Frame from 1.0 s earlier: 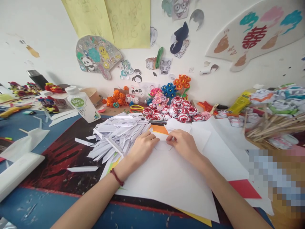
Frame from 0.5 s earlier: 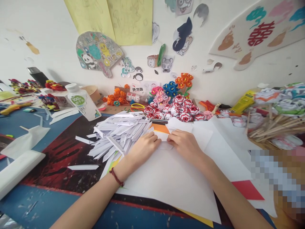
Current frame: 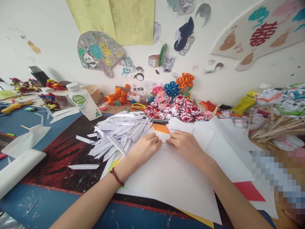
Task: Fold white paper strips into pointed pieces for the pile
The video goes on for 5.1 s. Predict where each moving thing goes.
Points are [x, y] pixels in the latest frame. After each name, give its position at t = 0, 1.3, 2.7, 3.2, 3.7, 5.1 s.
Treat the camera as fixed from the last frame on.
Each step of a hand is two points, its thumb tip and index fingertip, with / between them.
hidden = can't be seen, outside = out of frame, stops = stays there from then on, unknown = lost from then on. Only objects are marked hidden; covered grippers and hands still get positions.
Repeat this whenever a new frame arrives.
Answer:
white paper strip: [163, 138] [164, 137] [164, 134] [162, 129] [164, 133] [164, 140]
left hand: [160, 146]/[157, 146] [159, 141]/[160, 140] [156, 129]/[154, 129] [165, 139]/[164, 140] [158, 132]/[157, 133] [159, 144]/[157, 144]
right hand: [171, 141]/[168, 144] [170, 142]/[169, 140] [171, 133]/[171, 134] [170, 129]/[168, 128] [166, 136]/[167, 139] [168, 140]/[169, 140]

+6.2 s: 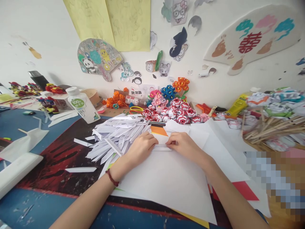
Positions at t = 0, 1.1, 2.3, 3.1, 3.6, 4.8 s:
left hand: [155, 143]/[158, 146] [157, 151]/[154, 152] [156, 146]/[153, 149] [157, 148]/[156, 146] [156, 148]/[153, 150] [159, 145]/[157, 149]

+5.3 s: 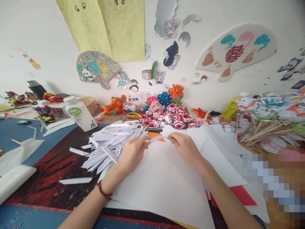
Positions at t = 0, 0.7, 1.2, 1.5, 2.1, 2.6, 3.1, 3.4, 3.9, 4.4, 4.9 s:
white paper strip: hidden [174, 134] [149, 136] [150, 140] [155, 152] [154, 152] [155, 153] [155, 156] [154, 160] [154, 163] [156, 163]
left hand: [147, 142]/[149, 141] [136, 135]/[139, 129] [152, 141]/[154, 136] [154, 143]/[154, 139] [158, 146]/[158, 148] [157, 145]/[157, 150] [158, 145]/[157, 151] [157, 146]/[157, 150] [154, 143]/[154, 146] [154, 144]/[153, 151] [154, 146]/[153, 154]
right hand: [172, 139]/[169, 142] [183, 133]/[181, 137] [158, 146]/[154, 149] [157, 144]/[155, 140] [159, 143]/[160, 145] [159, 143]/[160, 146] [159, 143]/[159, 146] [160, 143]/[160, 146] [158, 147]/[159, 151] [157, 148]/[158, 152] [159, 146]/[159, 149]

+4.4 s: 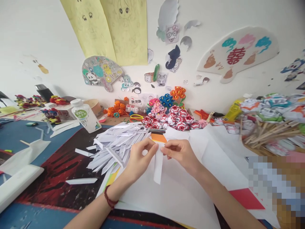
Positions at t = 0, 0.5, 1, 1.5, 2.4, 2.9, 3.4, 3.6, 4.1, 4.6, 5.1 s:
white paper strip: [158, 163] [160, 164] [164, 153] [169, 146] [163, 153] [174, 136] [163, 143] [164, 150] [167, 155] [159, 137] [166, 143]
left hand: [158, 145]/[157, 152] [159, 147]/[158, 155] [162, 149]/[160, 158] [163, 153]/[162, 161] [159, 148]/[158, 157] [156, 150]/[157, 160] [154, 143]/[155, 146] [155, 145]/[154, 153] [158, 149]/[156, 158] [147, 137]/[149, 148] [162, 149]/[161, 163]
right hand: [161, 149]/[163, 153] [163, 147]/[164, 150] [171, 139]/[171, 142] [177, 134]/[178, 137] [163, 144]/[163, 149] [177, 132]/[177, 135] [172, 136]/[170, 141] [166, 147]/[167, 151] [169, 155]/[170, 159] [168, 144]/[164, 143] [167, 142]/[161, 143]

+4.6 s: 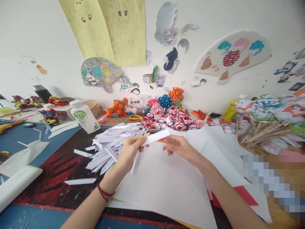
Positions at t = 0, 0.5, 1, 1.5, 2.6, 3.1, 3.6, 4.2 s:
white paper strip: [157, 137] [164, 143] [159, 154] [157, 153] [159, 153] [160, 155] [160, 156] [162, 159]
left hand: [146, 137]/[147, 147] [160, 148]/[159, 162] [154, 143]/[154, 146] [148, 142]/[148, 143] [155, 142]/[153, 145] stops
right hand: [166, 144]/[163, 143] [165, 142]/[159, 142] [157, 157]/[159, 156] [156, 150]/[152, 146] [157, 150]/[158, 154] stops

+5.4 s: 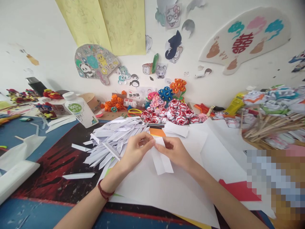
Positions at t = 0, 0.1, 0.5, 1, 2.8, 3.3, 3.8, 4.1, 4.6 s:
white paper strip: [162, 156] [163, 157] [164, 155] [165, 152] [158, 141] [159, 142] [163, 141] [161, 140] [164, 139]
right hand: [156, 145]/[162, 152] [156, 145]/[166, 152] [159, 142]/[156, 145] [162, 138]/[161, 142] [158, 132]/[157, 132] [158, 134]/[156, 134] [159, 129]/[157, 130] [157, 131]/[156, 133] [159, 129]/[158, 132]

